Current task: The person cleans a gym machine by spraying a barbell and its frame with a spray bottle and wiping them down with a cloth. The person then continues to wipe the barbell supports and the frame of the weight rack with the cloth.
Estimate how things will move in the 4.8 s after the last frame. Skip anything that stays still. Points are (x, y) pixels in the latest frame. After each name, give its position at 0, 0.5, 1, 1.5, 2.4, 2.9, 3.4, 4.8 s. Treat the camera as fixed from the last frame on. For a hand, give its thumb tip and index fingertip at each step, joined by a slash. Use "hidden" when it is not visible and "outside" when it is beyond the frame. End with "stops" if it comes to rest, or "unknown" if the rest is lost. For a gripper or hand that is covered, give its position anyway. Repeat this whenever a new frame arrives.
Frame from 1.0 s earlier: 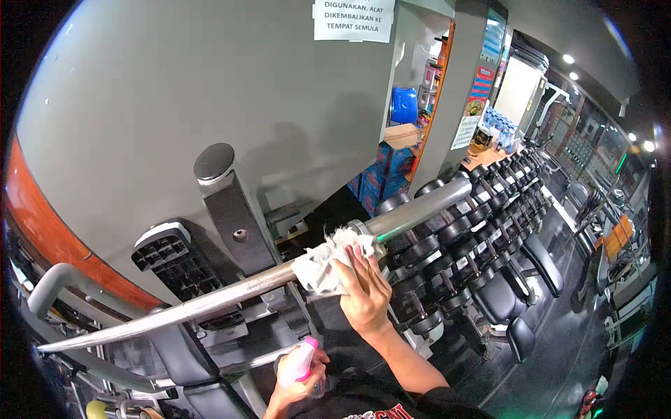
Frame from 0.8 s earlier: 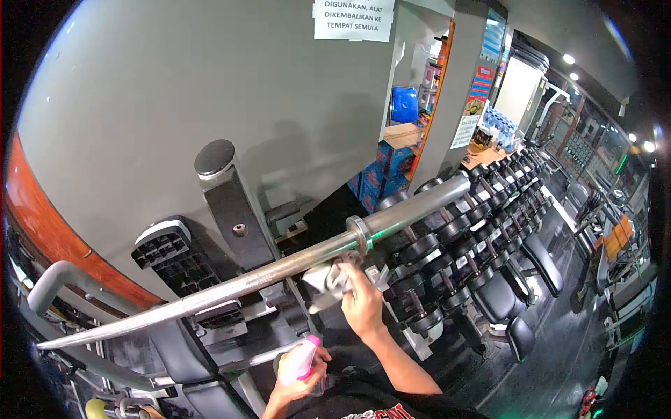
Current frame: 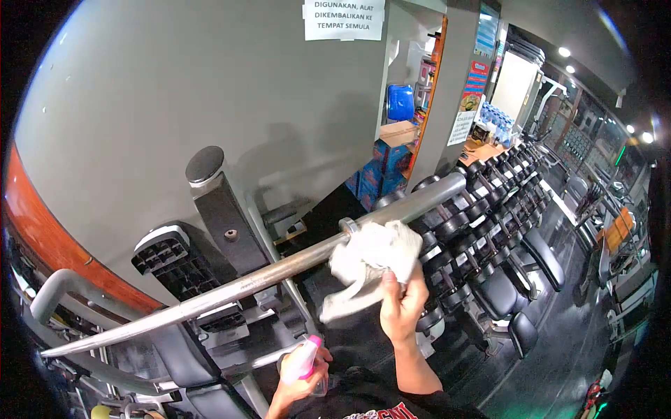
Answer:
white cleaning cloth: (373, 260) (329, 251) (349, 285) (322, 232) (290, 273) (332, 226) (337, 247) (424, 198)
pink spray bottle: (304, 362) (306, 362) (309, 363) (309, 361) (303, 366) (304, 365) (311, 362) (313, 352)
left hand: (324, 366)/(325, 358) (326, 366)/(325, 355) (331, 366)/(331, 358) (330, 365)/(329, 359) (327, 364)/(327, 361) (329, 367)/(329, 360) (335, 360)/(334, 357) (337, 354)/(336, 351)
right hand: (387, 270)/(390, 251) (339, 275)/(335, 240) (368, 289)/(374, 263) (338, 245)/(328, 215) (314, 285)/(296, 273) (343, 231)/(338, 199) (358, 255)/(355, 231) (429, 219)/(431, 194)

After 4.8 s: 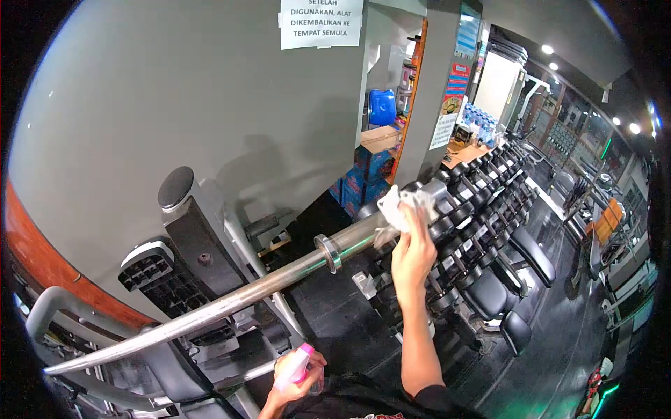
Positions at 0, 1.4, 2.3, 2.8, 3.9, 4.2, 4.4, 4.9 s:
white cleaning cloth: (403, 209) (370, 280) (297, 308) (288, 336) (386, 392) (417, 349) (428, 312) (421, 174)
pink spray bottle: (297, 368) (307, 368) (297, 383) (305, 399) outside (374, 385) (362, 370) (303, 322)
left hand: (321, 369)/(320, 365) (331, 371)/(330, 363) (321, 386)/(318, 381) (324, 402)/(322, 394) outside/(332, 418) (391, 384)/(386, 366) (380, 366)/(369, 352) (320, 323)/(298, 307)
right hand: (408, 231)/(409, 205) (394, 280)/(396, 260) (304, 312)/(302, 295) (302, 340)/(296, 328) (396, 383)/(388, 376) (435, 342)/(423, 339) (442, 313)/(434, 295) (434, 176)/(426, 151)

